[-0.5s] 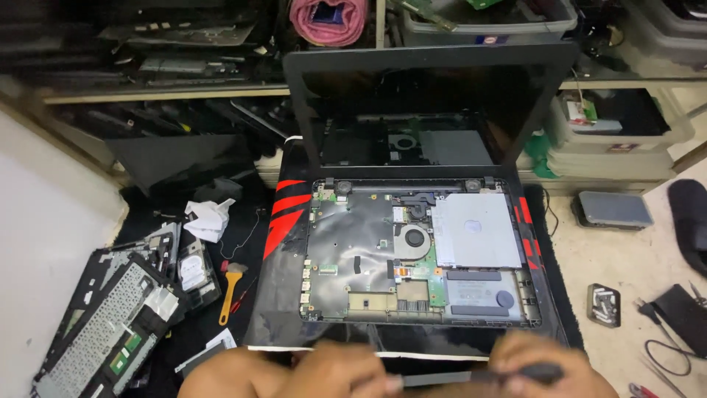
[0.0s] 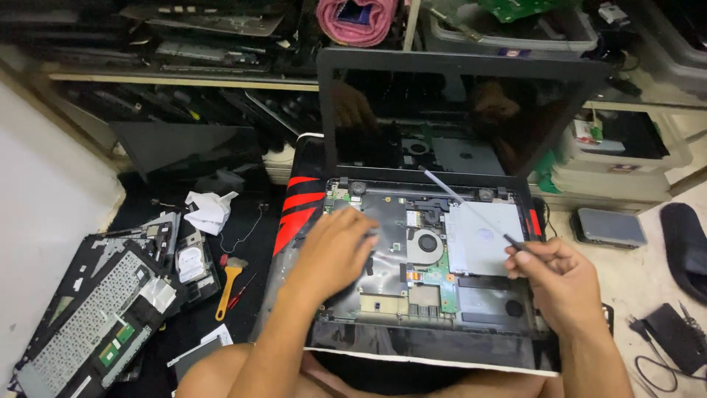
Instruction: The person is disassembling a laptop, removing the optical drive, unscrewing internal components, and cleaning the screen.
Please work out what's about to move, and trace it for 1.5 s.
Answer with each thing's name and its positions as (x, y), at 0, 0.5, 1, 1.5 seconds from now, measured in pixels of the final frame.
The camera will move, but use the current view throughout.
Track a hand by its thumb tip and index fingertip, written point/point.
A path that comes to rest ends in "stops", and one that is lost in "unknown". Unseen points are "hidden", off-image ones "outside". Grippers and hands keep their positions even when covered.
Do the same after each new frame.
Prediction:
left hand: (376, 241)/(376, 227) (384, 263)/(392, 242) (395, 266)/(395, 245) (395, 265)/(395, 241)

